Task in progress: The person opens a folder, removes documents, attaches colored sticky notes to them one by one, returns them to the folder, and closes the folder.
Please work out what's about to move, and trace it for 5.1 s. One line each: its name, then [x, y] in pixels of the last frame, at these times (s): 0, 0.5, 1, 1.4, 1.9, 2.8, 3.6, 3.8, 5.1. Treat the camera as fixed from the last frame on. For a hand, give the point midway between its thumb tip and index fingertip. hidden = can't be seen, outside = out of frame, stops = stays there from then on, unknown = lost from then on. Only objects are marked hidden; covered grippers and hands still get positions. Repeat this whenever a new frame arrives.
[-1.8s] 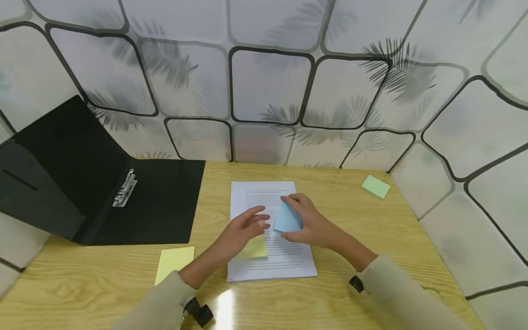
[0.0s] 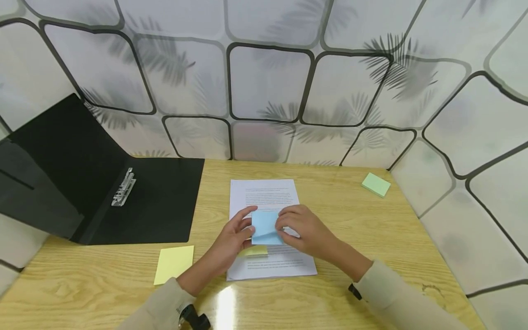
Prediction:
blue sticky note pad: [266, 230] [266, 237] [267, 238] [266, 240] [240, 246] [122, 271] stops
single blue sticky note: [266, 223] [266, 222] [270, 217] [274, 212] [295, 195] [298, 204] [298, 205] [294, 205] [269, 221]
left hand: [256, 216] [255, 218] [257, 222] [257, 224] [230, 231] [110, 257] [126, 244] [182, 229] [258, 208]
right hand: [278, 231] [278, 226] [280, 217] [284, 211] [305, 196] [308, 205] [307, 206] [303, 205] [289, 233]

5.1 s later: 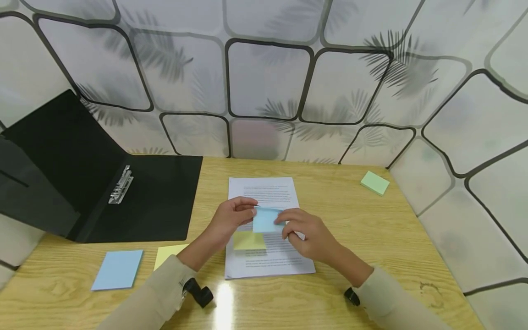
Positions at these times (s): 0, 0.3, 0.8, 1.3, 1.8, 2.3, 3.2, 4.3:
single blue sticky note: [267, 219] [270, 217] [275, 209] [276, 212] stops
left hand: [257, 207] [258, 203] [265, 198] [265, 204] [265, 206] [267, 205] [266, 204] [281, 247]
right hand: [287, 231] [283, 207] [285, 198] [283, 204] [282, 207] [276, 206] [280, 204] [294, 204]

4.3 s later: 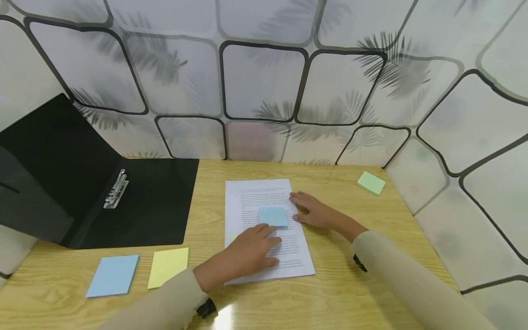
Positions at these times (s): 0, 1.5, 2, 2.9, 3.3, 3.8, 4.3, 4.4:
white printed sheet of paper: [265, 227] [260, 223] [251, 215] [203, 191] [181, 188] [173, 193] stops
left hand: [279, 249] [254, 241] [235, 229] [159, 196] [129, 197] [119, 206] [174, 203] [190, 210]

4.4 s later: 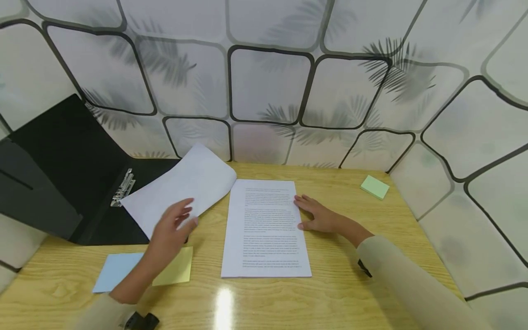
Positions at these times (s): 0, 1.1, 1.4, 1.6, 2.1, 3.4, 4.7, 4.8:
green sticky note pad: [375, 187] [375, 187] [375, 187] [375, 187] [372, 186] [328, 191] [262, 234] [261, 235]
left hand: [195, 209] [230, 251] [230, 251] [231, 252] [232, 251] [232, 252] [251, 219] [252, 220]
right hand: [295, 212] [302, 203] [336, 185] [360, 182] [373, 186] [328, 191] [264, 230] [264, 230]

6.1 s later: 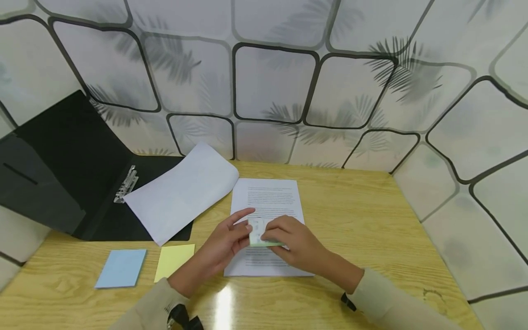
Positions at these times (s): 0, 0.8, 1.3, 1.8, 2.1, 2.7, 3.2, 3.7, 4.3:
green sticky note pad: [263, 233] [267, 223] [263, 237] [262, 227] [263, 227] [264, 233] [265, 244] [264, 248] [249, 252]
single green sticky note: hidden hidden hidden hidden hidden [264, 223] [263, 228] [274, 226] [284, 214]
left hand: [253, 217] [253, 214] [255, 213] [253, 212] [255, 213] [259, 218] [263, 225] [259, 230] [244, 235]
right hand: [264, 241] [271, 220] [272, 219] [266, 228] [266, 233] [273, 229] [271, 235] [278, 225] [289, 211]

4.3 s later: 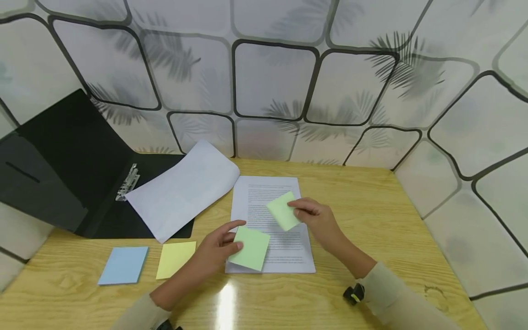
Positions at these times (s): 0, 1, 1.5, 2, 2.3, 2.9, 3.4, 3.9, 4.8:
green sticky note pad: [249, 248] [75, 260] [71, 267] stops
single green sticky note: [285, 211] [289, 214] [289, 216] [289, 216] [285, 215] [263, 229] [263, 241] [265, 241] [266, 231]
left hand: [245, 232] [65, 239] [58, 249] [60, 238] [142, 229] [257, 226] [256, 225] [254, 225] [255, 220]
right hand: [290, 208] [295, 211] [294, 212] [295, 213] [291, 212] [272, 241] [275, 247] [275, 229] [275, 219]

